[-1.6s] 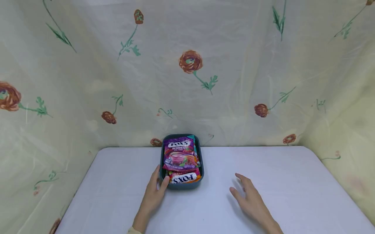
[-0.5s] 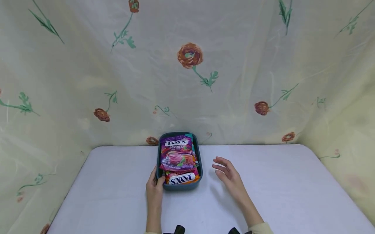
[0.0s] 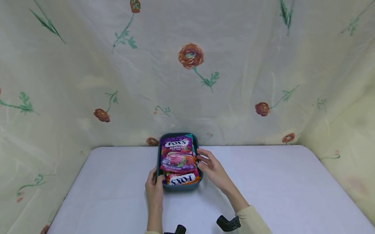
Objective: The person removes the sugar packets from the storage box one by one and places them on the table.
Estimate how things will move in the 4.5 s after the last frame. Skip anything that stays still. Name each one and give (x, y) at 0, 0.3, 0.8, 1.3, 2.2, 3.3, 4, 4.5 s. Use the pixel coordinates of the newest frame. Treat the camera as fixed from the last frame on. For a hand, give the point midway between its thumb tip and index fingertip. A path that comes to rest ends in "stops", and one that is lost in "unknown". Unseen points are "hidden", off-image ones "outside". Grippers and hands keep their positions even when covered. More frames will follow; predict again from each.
purple Fox's Berries candy packet: (177, 153) (177, 153) (177, 154) (176, 154) (177, 153) (183, 156) (193, 153) (197, 151)
right hand: (205, 154) (198, 154) (195, 154) (197, 151) (192, 150) (201, 151) (210, 148) (214, 146)

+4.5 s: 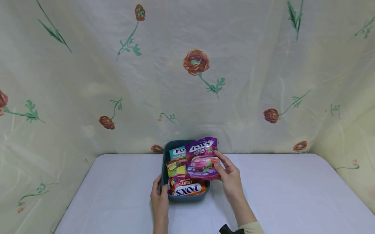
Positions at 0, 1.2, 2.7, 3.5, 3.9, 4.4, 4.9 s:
purple Fox's Berries candy packet: (203, 159) (206, 158) (215, 156) (222, 157) (223, 160) (222, 165) (221, 167)
right hand: (220, 154) (224, 153) (234, 152) (243, 153) (244, 154) (241, 159) (237, 162)

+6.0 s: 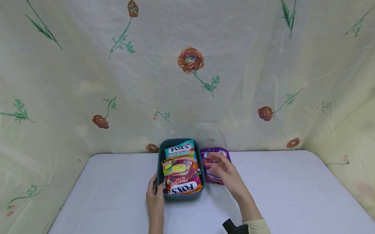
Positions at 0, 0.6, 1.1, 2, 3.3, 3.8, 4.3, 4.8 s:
orange Fox's Fruits candy packet: (181, 175) (181, 175) (180, 175) (180, 175) (180, 173) (181, 171) (184, 169) (187, 167)
right hand: (215, 156) (195, 170) (193, 175) (191, 172) (192, 171) (196, 166) (199, 163) (204, 160)

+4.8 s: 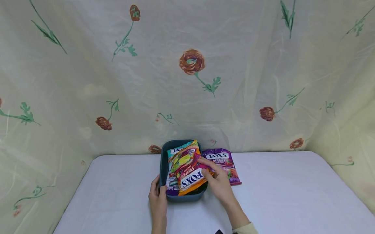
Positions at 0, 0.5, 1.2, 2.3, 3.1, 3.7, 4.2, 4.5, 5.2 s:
orange Fox's Fruits candy packet: (189, 168) (195, 167) (199, 165) (212, 162) (220, 159) (226, 158) (233, 159) (235, 160) (242, 160)
right hand: (207, 161) (212, 159) (216, 157) (229, 153) (237, 151) (243, 150) (249, 151) (252, 151) (258, 151)

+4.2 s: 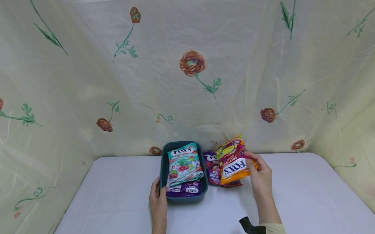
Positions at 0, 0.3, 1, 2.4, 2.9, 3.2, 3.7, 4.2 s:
orange Fox's Fruits candy packet: (234, 161) (236, 161) (243, 162) (253, 164) (252, 166) (253, 166) (250, 168) (250, 169)
right hand: (249, 152) (253, 153) (259, 152) (267, 156) (271, 160) (270, 161) (267, 163) (272, 162)

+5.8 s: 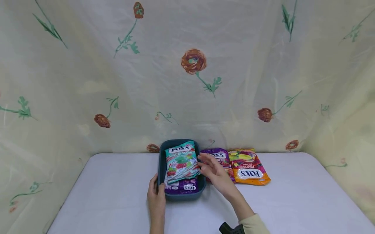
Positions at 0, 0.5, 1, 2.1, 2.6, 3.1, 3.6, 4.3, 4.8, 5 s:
right hand: (207, 157) (198, 158) (195, 153) (192, 154) (191, 156) (190, 155) (190, 155) (193, 154) stops

